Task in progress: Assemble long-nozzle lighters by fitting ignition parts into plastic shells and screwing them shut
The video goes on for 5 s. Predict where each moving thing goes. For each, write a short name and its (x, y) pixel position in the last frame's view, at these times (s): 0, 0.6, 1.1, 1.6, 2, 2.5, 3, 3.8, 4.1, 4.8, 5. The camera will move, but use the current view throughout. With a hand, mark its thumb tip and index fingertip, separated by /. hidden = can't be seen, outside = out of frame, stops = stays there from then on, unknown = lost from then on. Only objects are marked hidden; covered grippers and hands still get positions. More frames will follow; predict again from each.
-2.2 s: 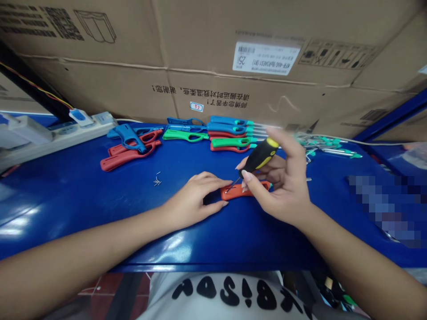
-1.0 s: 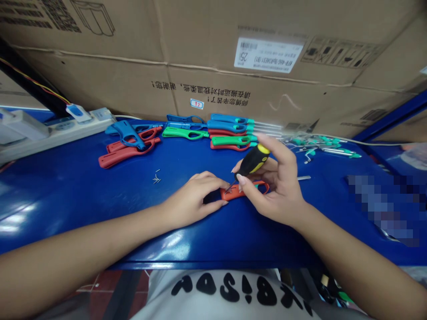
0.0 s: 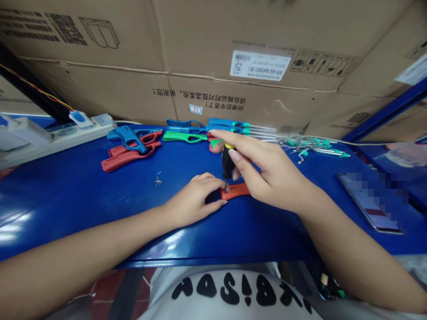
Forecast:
black and yellow screwdriver: (228, 164) (235, 161) (236, 163) (236, 166) (236, 164) (236, 165) (242, 165) (241, 163) (241, 166) stops
right hand: (229, 157)/(209, 143) (239, 154)/(219, 134) (235, 161)/(221, 143) (235, 163)/(223, 144) (238, 160)/(222, 140) (242, 161)/(222, 142) (234, 167)/(224, 146) (245, 158)/(227, 142) (239, 164)/(226, 145) (236, 170)/(222, 154) (247, 160)/(220, 148)

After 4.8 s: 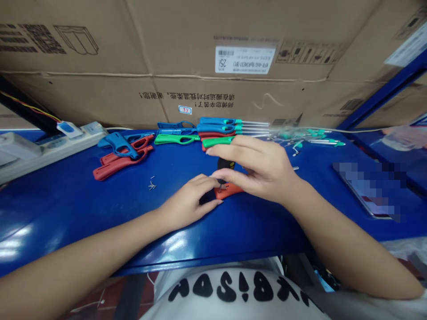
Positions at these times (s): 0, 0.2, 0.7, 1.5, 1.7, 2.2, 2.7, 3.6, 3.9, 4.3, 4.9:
black and yellow screwdriver: (225, 165) (221, 166) (222, 170) (216, 169) hidden (354, 122) (318, 158) (315, 155) (314, 155) (314, 155) (316, 163)
orange long-nozzle lighter: (232, 189) (236, 187) (234, 188) (226, 194) (236, 184) (236, 178) (232, 135) (231, 134) stops
blue lighter shell half: (175, 125) (175, 125) (175, 125) (175, 125) (175, 125) (175, 125) (175, 125) (175, 125) (175, 125) (175, 125) (183, 119)
blue lighter shell half: (178, 132) (178, 132) (178, 132) (178, 132) (178, 132) (178, 132) (178, 132) (178, 132) (178, 132) (178, 132) (185, 126)
left hand: (223, 201)/(227, 191) (222, 201)/(226, 191) (223, 201)/(226, 192) (221, 202)/(226, 192) (208, 198)/(219, 187) (213, 184)/(220, 175) (214, 139)/(219, 137) (213, 141)/(216, 134) (212, 141)/(216, 134) (217, 142)/(214, 135) (196, 115)/(193, 114)
right hand: (220, 170)/(205, 155) (230, 159)/(202, 149) (224, 164)/(203, 158) (208, 176)/(206, 162) (250, 134)/(252, 130) (314, 132)/(320, 134) (306, 171)/(304, 167) (294, 166)/(300, 164) (293, 164)/(298, 164) (292, 163)/(298, 164) (293, 155)/(297, 148)

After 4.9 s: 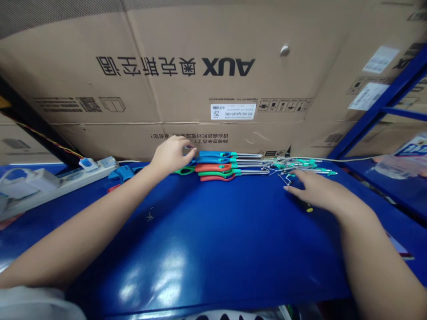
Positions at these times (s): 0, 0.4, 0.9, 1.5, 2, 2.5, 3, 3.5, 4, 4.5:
blue lighter shell half: (183, 158) (186, 157) (188, 158) (187, 160) (215, 194) (209, 217) (216, 209) (224, 204) (235, 207) (227, 236)
blue lighter shell half: (184, 163) (187, 163) (188, 163) (188, 164) (216, 197) (207, 226) (214, 216) (220, 209) (218, 216) (216, 217)
left hand: (196, 152)/(193, 151) (186, 162)/(188, 155) (188, 162)/(186, 155) (186, 163)/(184, 156) (211, 204)/(209, 206) (201, 240)/(213, 203) (199, 219)/(205, 202) (203, 211)/(204, 208) (203, 213)/(201, 217) (203, 212)/(202, 216)
right hand: (285, 186)/(290, 179) (282, 181)/(286, 171) (281, 181)/(283, 171) (280, 181)/(283, 172) (244, 205)/(234, 189) (231, 231)/(226, 225) (234, 223)/(238, 219) (241, 212)/(244, 207) (242, 211)/(246, 211) (236, 229)/(246, 227)

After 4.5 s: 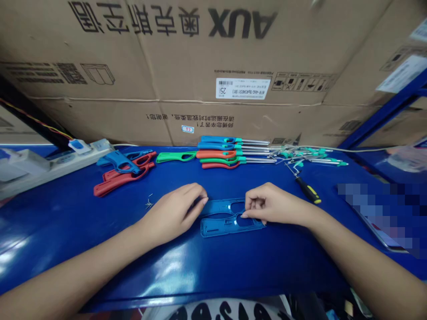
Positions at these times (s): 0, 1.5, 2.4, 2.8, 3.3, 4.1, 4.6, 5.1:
blue lighter shell half: (231, 226) (224, 211) (208, 206) (208, 206) (219, 209) (223, 207) stops
blue lighter shell half: (220, 207) (215, 192) stops
metal nozzle with green tip and ignition wires: hidden (295, 146) (234, 210) (226, 214) (246, 195) (253, 207) (257, 211) (249, 212)
left hand: (206, 201)/(205, 204) (207, 215)/(211, 203) (212, 209)/(217, 205) (214, 215)/(219, 215) (214, 217)/(216, 185) (209, 198)/(214, 193) (211, 207)/(218, 202) (212, 210)/(218, 204)
right hand: (241, 219)/(251, 217) (288, 149)/(287, 148) (229, 216)/(222, 211) (235, 219)/(222, 217) (242, 199)/(235, 194) (246, 213)/(240, 215) (253, 212)/(251, 218) (251, 210)/(257, 218)

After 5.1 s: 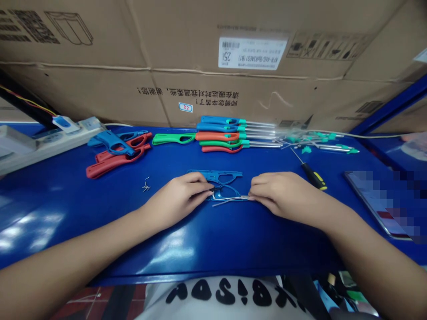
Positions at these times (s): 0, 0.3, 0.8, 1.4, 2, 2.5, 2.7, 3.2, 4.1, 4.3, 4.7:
blue lighter shell half: (225, 193) (224, 192) (223, 192) (216, 196) (217, 196) (218, 196) (218, 197) (221, 199) (224, 199) stops
metal nozzle with green tip and ignition wires: (251, 197) (250, 196) (254, 192) (258, 190) (256, 191) (256, 190) (257, 190) (260, 189) stops
left hand: (212, 194)/(218, 189) (212, 193)/(218, 191) (210, 192)/(214, 194) (211, 193)/(216, 192) (212, 191)/(216, 192) (209, 197)/(209, 198) (210, 201)/(212, 194) (214, 209)/(222, 192) (217, 209)/(225, 192) (218, 209)/(225, 193) (217, 208)/(225, 199)
right hand: (253, 196)/(258, 204) (252, 194)/(256, 203) (247, 196)/(250, 198) (227, 204)/(226, 203) (228, 198)/(228, 197) (228, 193)/(223, 189) (227, 195)/(220, 192) (229, 193)/(225, 195) (232, 191)/(228, 192) (235, 191)/(229, 192) (239, 194)/(231, 197)

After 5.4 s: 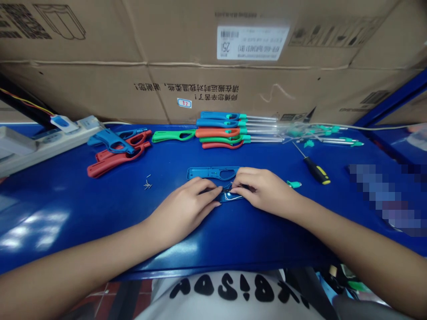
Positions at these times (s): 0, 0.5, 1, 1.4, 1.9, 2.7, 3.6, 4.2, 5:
metal nozzle with green tip and ignition wires: (267, 188) (266, 187) (266, 189) (254, 191) stops
left hand: (219, 204)/(225, 192) (221, 205)/(225, 192) (218, 203)/(222, 192) (215, 204)/(226, 200) (214, 203)/(226, 201) (210, 203)/(224, 200) (212, 200)/(226, 198) stops
right hand: (233, 189)/(235, 193) (233, 188)/(233, 193) (232, 188)/(233, 191) (237, 197)/(238, 199) (244, 199)/(240, 204) (242, 197)/(236, 199) (245, 195)/(238, 196) stops

